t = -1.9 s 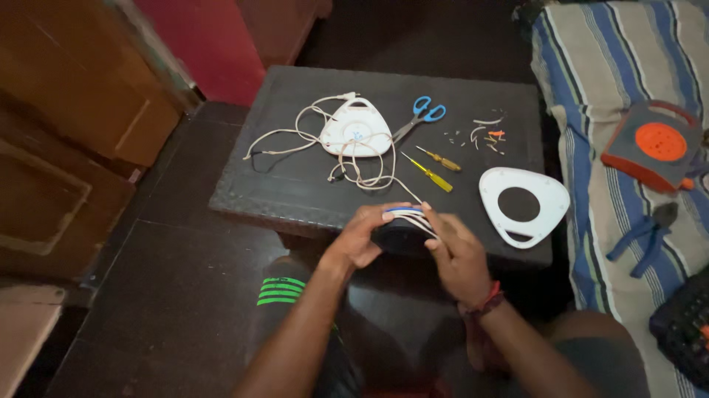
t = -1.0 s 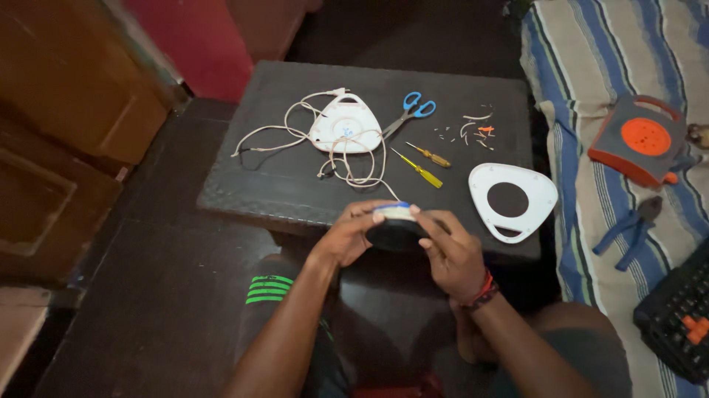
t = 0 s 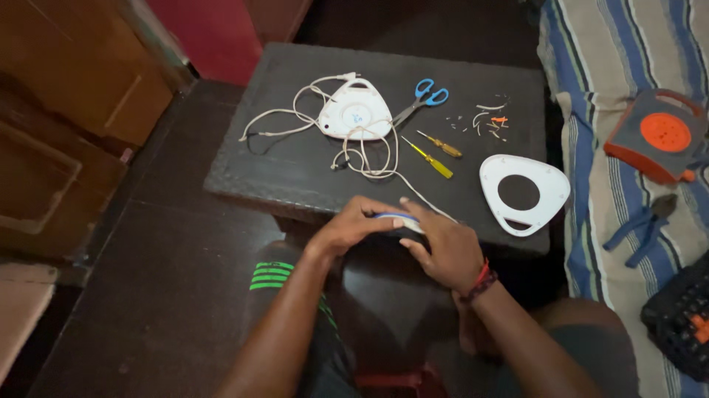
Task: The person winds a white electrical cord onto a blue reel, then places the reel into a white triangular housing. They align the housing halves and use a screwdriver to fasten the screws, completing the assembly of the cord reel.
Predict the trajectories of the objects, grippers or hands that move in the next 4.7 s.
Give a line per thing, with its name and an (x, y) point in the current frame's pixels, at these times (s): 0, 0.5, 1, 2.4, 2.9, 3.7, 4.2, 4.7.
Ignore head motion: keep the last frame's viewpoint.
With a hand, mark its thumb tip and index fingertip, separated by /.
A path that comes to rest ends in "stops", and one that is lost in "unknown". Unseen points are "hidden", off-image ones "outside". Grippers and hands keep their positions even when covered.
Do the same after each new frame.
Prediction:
blue and black cord reel: (399, 229) (405, 220) (368, 202) (389, 185) (381, 189) (398, 256) (399, 260) (369, 245)
white electrical cord: (374, 166) (372, 172) (408, 185) (431, 160) (462, 173) (425, 208) (422, 211) (437, 186)
left hand: (398, 225)/(408, 223) (397, 219)/(406, 193) (348, 177)/(352, 173) (367, 172)/(382, 169) (369, 165)/(381, 164) (414, 216)/(413, 224) (421, 231)/(416, 229) (374, 194)/(390, 204)
right hand: (403, 243)/(405, 203) (410, 229)/(426, 213) (457, 218)/(451, 216) (527, 181)/(520, 183) (551, 182)/(535, 187) (451, 253)/(438, 242) (421, 219)/(422, 208) (529, 169)/(525, 166)

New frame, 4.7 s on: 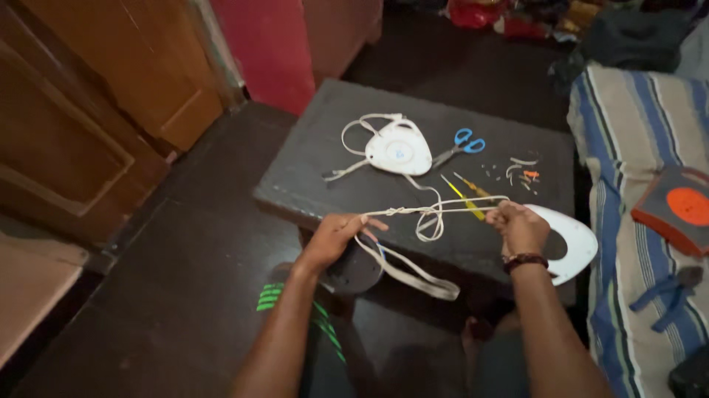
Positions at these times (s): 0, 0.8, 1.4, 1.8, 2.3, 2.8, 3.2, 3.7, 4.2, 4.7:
blue and black cord reel: (357, 265) (361, 249) (331, 237) (303, 229) (339, 236) (326, 235) (354, 239) (374, 258) (375, 269) (390, 276)
white electrical cord: (421, 214) (380, 217) (381, 218) (367, 214) (378, 221) (381, 209) (409, 206) (422, 199) (403, 216) (399, 216)
left hand: (364, 218)/(378, 228) (351, 204)/(374, 197) (305, 195)/(329, 189) (270, 198)/(296, 193) (334, 190)/(358, 193) (308, 195)/(330, 199) (334, 197)/(355, 203) (370, 216)/(384, 226) (381, 226)/(389, 240) (397, 236)/(402, 227)
right hand: (503, 204)/(500, 201) (394, 226)/(388, 219) (441, 216)/(440, 194) (559, 220)/(559, 210) (422, 234)/(428, 194) (435, 208)/(433, 208) (486, 204)/(479, 201) (443, 224)/(440, 223) (416, 228)/(427, 210) (410, 220)/(408, 218)

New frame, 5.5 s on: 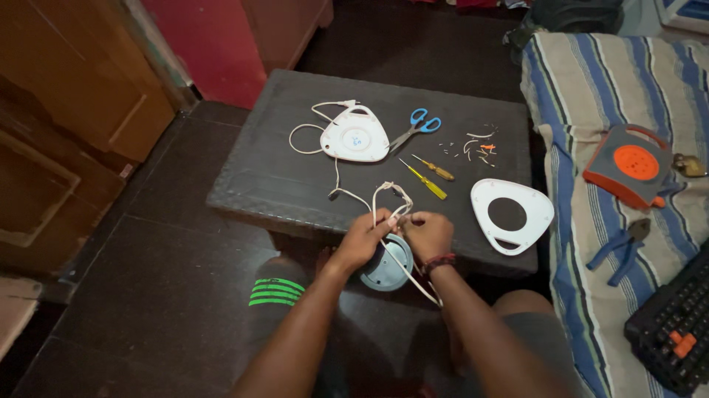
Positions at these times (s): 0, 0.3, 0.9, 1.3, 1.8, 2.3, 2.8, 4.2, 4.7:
white electrical cord: (390, 206) (391, 207) (392, 208) (393, 207) (390, 214) (394, 213) (413, 211) (502, 137) (442, 207)
right hand: (401, 216)/(406, 216) (403, 216)/(409, 210) (406, 218)/(405, 211) (408, 222)/(413, 215) (412, 224)/(403, 225) (414, 219)/(407, 218) (493, 177)/(474, 163) (546, 135)/(538, 137) (402, 253)/(393, 233)

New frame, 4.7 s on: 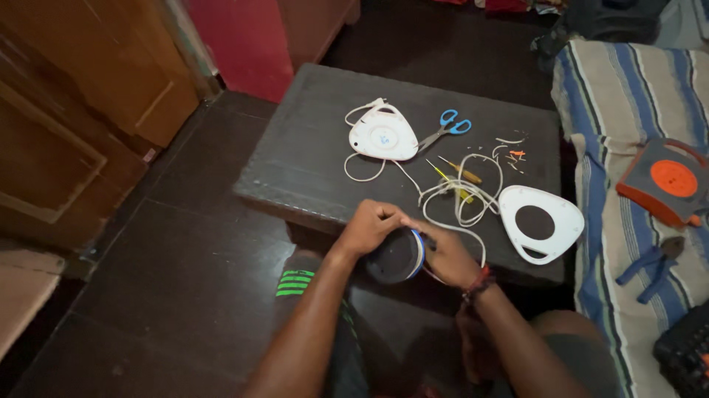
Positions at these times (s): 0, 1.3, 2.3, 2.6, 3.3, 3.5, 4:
blue and black cord reel: (395, 254) (396, 216) (420, 223) (416, 220) (405, 210) (405, 203) (412, 208)
left hand: (407, 217)/(414, 223) (368, 186)/(382, 183) (406, 216)/(414, 203) (405, 206)/(416, 201) (384, 171)/(410, 181) (381, 171)/(411, 180) (393, 197)/(410, 184)
right hand: (416, 241)/(408, 222) (387, 241)/(419, 194) (437, 227)/(436, 194) (431, 222)/(436, 194) (413, 228)/(413, 204) (405, 226)/(410, 195) (432, 219)/(430, 187)

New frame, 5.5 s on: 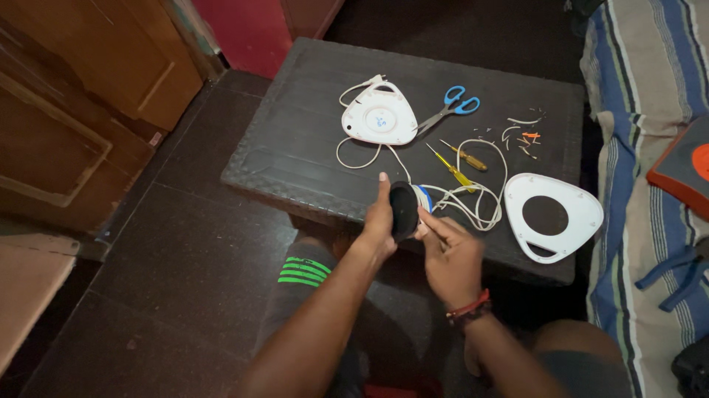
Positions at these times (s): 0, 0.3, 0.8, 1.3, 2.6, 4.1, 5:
blue and black cord reel: (409, 210) (397, 209) (392, 210) (391, 218) (517, 209) (522, 230) (541, 233)
white electrical cord: (468, 197) (458, 194) (457, 199) (467, 209) (449, 207) (439, 200) (422, 206)
left hand: (382, 174)/(406, 192) (366, 178)/(395, 191) (361, 195)/(387, 189) (355, 177)/(383, 191) (440, 193)/(446, 187) (427, 192)/(429, 183) (392, 182)/(408, 191)
right hand: (424, 226)/(419, 207) (413, 228)/(405, 204) (399, 225)/(399, 194) (399, 237)/(399, 211) (525, 217)/(526, 209) (515, 240)/(490, 220) (537, 233)/(500, 231)

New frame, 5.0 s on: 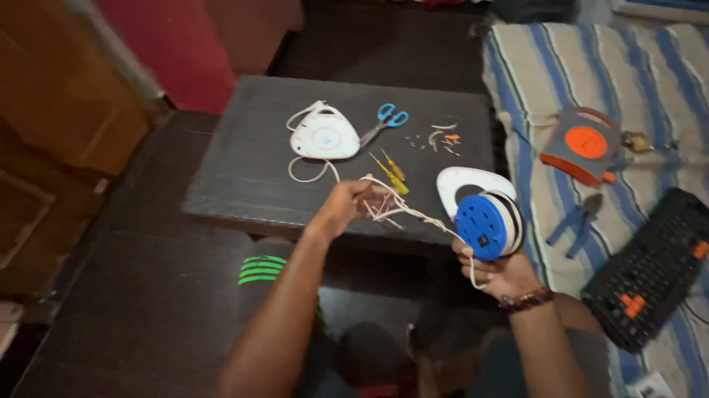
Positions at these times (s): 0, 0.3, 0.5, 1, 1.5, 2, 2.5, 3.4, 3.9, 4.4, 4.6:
blue and black cord reel: (489, 226) (488, 221) (516, 216) (495, 221) (517, 221) (516, 214) (508, 217) (470, 214) (480, 221) (487, 216) (476, 218)
white electrical cord: (391, 205) (392, 211) (404, 219) (421, 228) (433, 236) (420, 225) (390, 208) (418, 217) (431, 210) (417, 231) (420, 222)
left hand: (365, 184)/(379, 191) (389, 193)/(393, 201) (396, 206)/(400, 216) (432, 202)/(441, 202) (438, 225)/(439, 204) (432, 212)/(427, 211) (393, 192)/(395, 192) (425, 221)/(426, 207) (425, 221)/(422, 208) (429, 222)/(429, 212) (429, 225)/(428, 223)
right hand: (485, 225)/(456, 224) (489, 223)/(464, 222) (511, 216)/(495, 213) (494, 220)/(475, 217) (508, 215)/(496, 214) (507, 210)/(494, 206) (506, 217)/(486, 212) (481, 215)/(459, 218) (486, 215)/(453, 207) (500, 207)/(467, 200) (484, 209)/(453, 204)

